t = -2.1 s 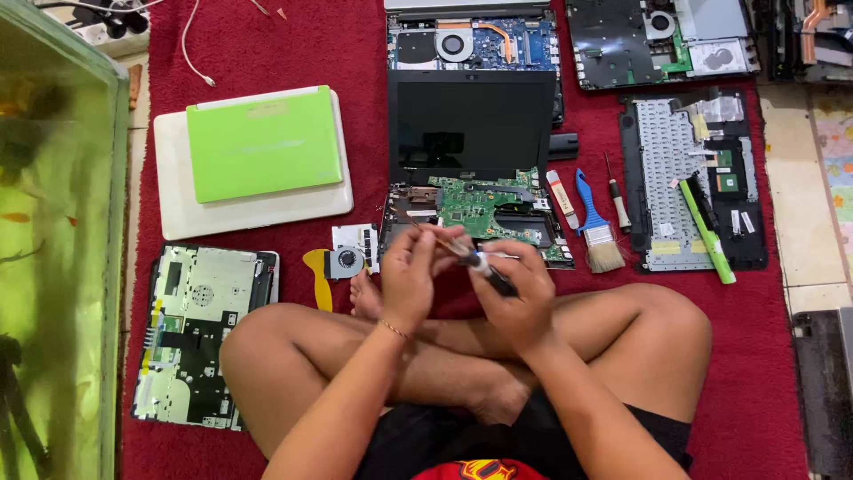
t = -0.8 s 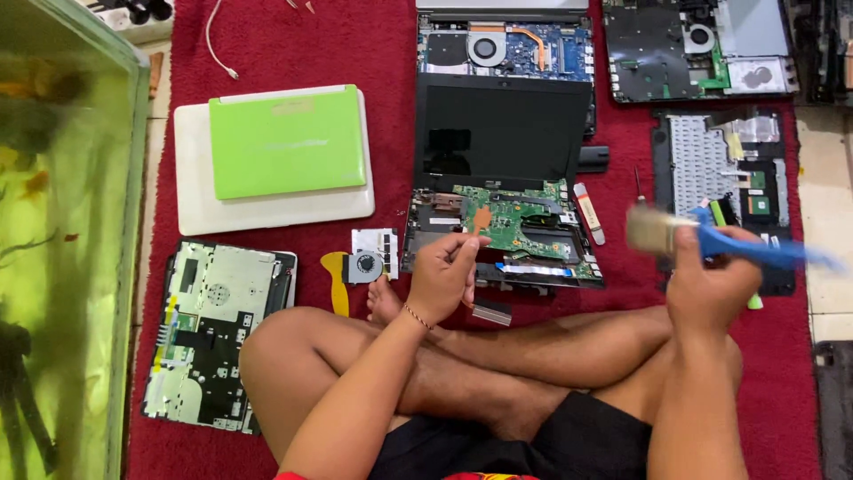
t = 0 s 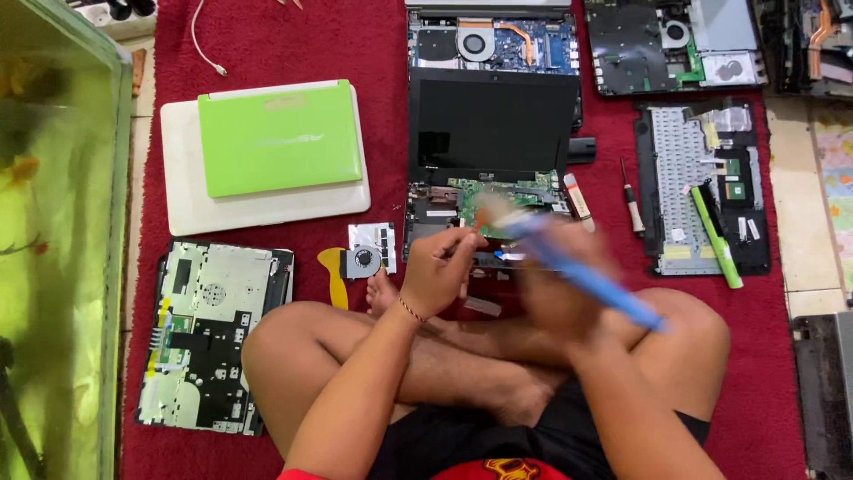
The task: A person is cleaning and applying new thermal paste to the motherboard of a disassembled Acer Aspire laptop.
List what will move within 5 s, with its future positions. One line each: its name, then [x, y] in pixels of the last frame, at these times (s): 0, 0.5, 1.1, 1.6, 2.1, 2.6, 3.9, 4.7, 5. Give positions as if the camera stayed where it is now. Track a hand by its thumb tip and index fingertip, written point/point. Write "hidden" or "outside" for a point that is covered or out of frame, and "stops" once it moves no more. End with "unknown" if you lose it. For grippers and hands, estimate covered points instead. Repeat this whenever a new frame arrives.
copper heat pipe heatsink: [472, 247] [418, 224] [438, 215] [410, 198] [394, 234] [402, 191] [405, 209] [476, 224] [484, 222]
blue-handled paintbrush: [553, 253] [580, 260] [525, 275] [523, 235] [541, 253] [490, 260] [554, 224] [551, 204] [622, 212]
left hand: [466, 237]/[474, 253] [413, 212]/[434, 214] [426, 198]/[439, 229] [395, 188]/[417, 222] [362, 199]/[376, 215] [406, 191]/[410, 211] [408, 201]/[406, 229] [469, 222]/[474, 236] [475, 225]/[484, 239]
right hand: [519, 244]/[532, 245] [544, 252]/[567, 233] [490, 284]/[504, 261] [498, 234]/[502, 221] [521, 234]/[528, 251] [462, 259]/[472, 244] [523, 226]/[542, 208] [526, 194]/[539, 192] [586, 209]/[617, 186]

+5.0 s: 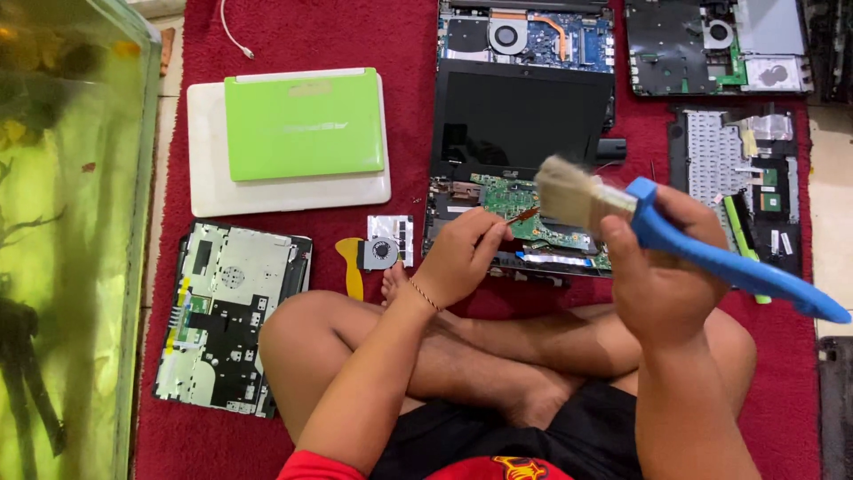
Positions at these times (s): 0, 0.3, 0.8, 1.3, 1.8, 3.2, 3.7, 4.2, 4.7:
copper heat pipe heatsink: [509, 224] [510, 227] [505, 232] [490, 216] [471, 247] [437, 207] [458, 225] [461, 223] [407, 207]
blue-handled paintbrush: [660, 224] [648, 223] [567, 219] [634, 232] [683, 182] [665, 213] stops
flat white and red pry tool: [604, 196] [604, 196] [604, 196] [604, 196] [604, 196] [604, 196] [604, 196] [604, 196] [687, 185]
left hand: [500, 226]/[508, 240] [506, 240]/[513, 234] [501, 242]/[500, 238] [487, 216]/[502, 230] [463, 213]/[476, 240] [428, 194]/[428, 171] [456, 209]/[461, 186] [460, 207]/[467, 184] [401, 192]/[406, 166]
right hand: [619, 218]/[655, 196] [614, 201]/[636, 180] [549, 215]/[557, 204] [598, 210]/[613, 217] [643, 176]/[669, 165] [656, 231]/[665, 225] [634, 218]/[642, 203] [593, 253]/[581, 239] [607, 238]/[607, 220]

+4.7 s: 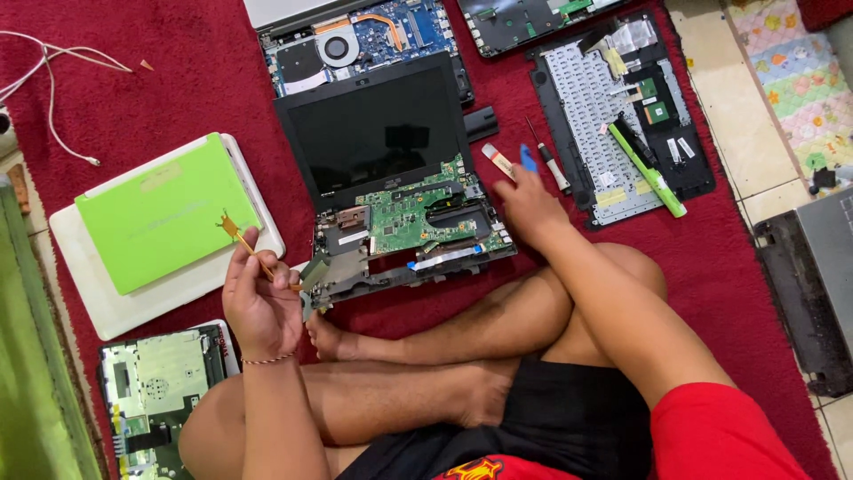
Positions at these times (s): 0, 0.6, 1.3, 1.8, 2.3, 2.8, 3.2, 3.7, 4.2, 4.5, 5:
copper heat pipe heatsink: [269, 269] [299, 274] [307, 271] [291, 268] [266, 279] [270, 279] [362, 282] [396, 284] [392, 289] [371, 296] [390, 295]
flat white and red pry tool: [500, 161] [501, 187] [498, 181] [495, 182] [481, 178] [481, 178] [481, 178] [487, 180] [537, 149] [512, 201] [499, 189]
left hand: [255, 259]/[251, 231] [295, 258]/[301, 232] [303, 257]/[311, 231] [285, 253]/[286, 227] [252, 259]/[253, 234] [256, 258]/[259, 234] [354, 265]/[359, 239] [390, 269]/[394, 244] [386, 274]/[390, 251] [363, 283]/[355, 246] [382, 280]/[379, 253]
right hand: [507, 209]/[500, 192] [521, 183]/[518, 165] [498, 212]/[505, 192] [505, 213]/[498, 188] [506, 214]/[480, 197] [515, 212]/[493, 193] [530, 193]/[535, 178] [501, 197]/[501, 187] [536, 174]/[546, 161] [515, 217]/[521, 217] [532, 194]/[535, 191]

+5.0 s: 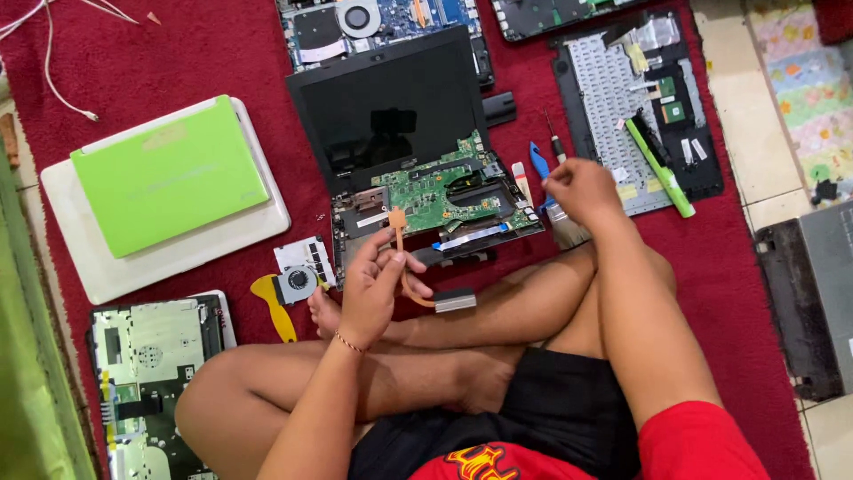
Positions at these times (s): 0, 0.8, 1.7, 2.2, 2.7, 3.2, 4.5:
copper heat pipe heatsink: [405, 273] [356, 249] [298, 258] [355, 256] [355, 241] [362, 241] [368, 237]
black and silver screwdriver: [467, 260] [455, 293] [418, 253] [475, 245] [520, 187] [511, 201] [505, 203]
left hand: [398, 257]/[396, 230] [344, 236]/[329, 211] [286, 238]/[291, 212] [345, 230]/[344, 207] [347, 217]/[339, 200] [359, 237]/[352, 221] [370, 245]/[366, 228]
right hand: [548, 183]/[550, 182] [473, 292]/[475, 284] [411, 263]/[398, 265] [438, 270]/[450, 257] [502, 198]/[527, 204] [503, 219]/[516, 219] [498, 222]/[511, 219]

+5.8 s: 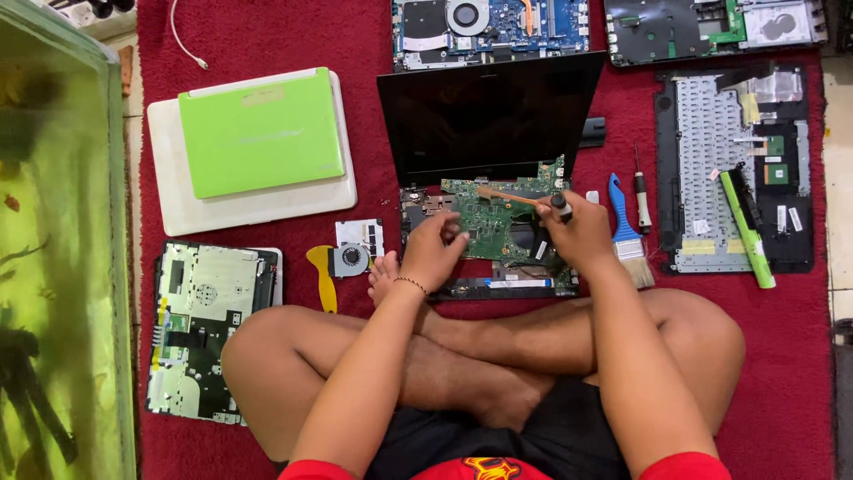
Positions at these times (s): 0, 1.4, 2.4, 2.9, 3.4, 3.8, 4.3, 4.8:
copper heat pipe heatsink: [522, 200] [520, 202] [500, 212] [501, 223] [509, 218] stops
black and silver screwdriver: [561, 207] [562, 202] [562, 206] [553, 213] [580, 197] [554, 205] stops
green laptop motherboard: [492, 220] [501, 231] [483, 242] stops
left hand: [466, 237]/[459, 218] [482, 210]/[474, 195] [463, 220]/[454, 205] [465, 226]/[457, 215] [469, 220]/[460, 209] [466, 221]/[458, 207] stops
right hand: [540, 206]/[553, 220] [538, 205]/[559, 211] [530, 211]/[551, 217] [527, 225]/[552, 233] [555, 200]/[576, 208] [533, 222]/[553, 220] stops

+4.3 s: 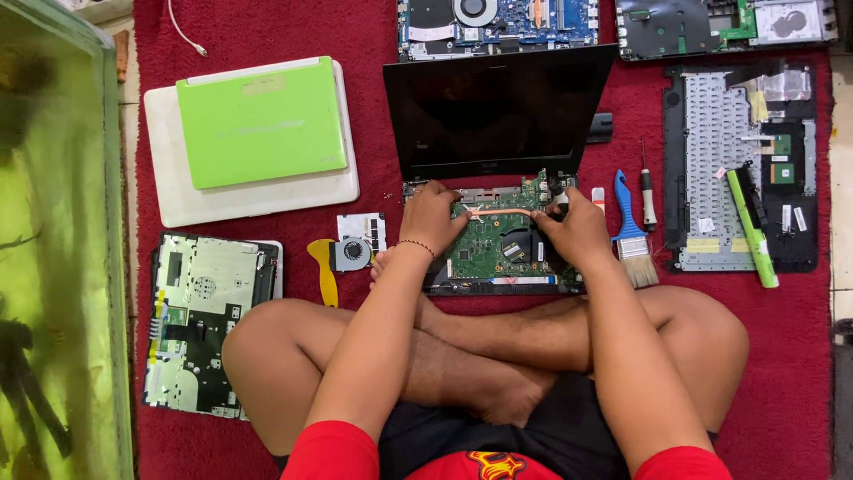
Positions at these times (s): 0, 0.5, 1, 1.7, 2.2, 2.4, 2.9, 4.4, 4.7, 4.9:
black and silver screwdriver: [560, 201] [558, 201] [558, 201] [557, 202] [557, 202] [556, 202] [556, 202] [559, 190] [575, 209] [572, 224]
left hand: [467, 215]/[459, 200] [463, 218]/[457, 202] [466, 221]/[457, 200] [462, 220]/[457, 200] [462, 220]/[458, 201] [461, 221]/[458, 201] [461, 221]/[457, 201] [443, 205]/[441, 190] [397, 205]/[397, 198] [392, 240]/[395, 233]
right hand: [537, 218]/[556, 214] [536, 217]/[554, 211] [536, 216]/[554, 212] [536, 218]/[553, 212] [536, 218]/[552, 211] [537, 218]/[553, 211] [535, 220]/[553, 209] [548, 196]/[565, 201] [569, 197]/[561, 203] [556, 215]/[552, 215]

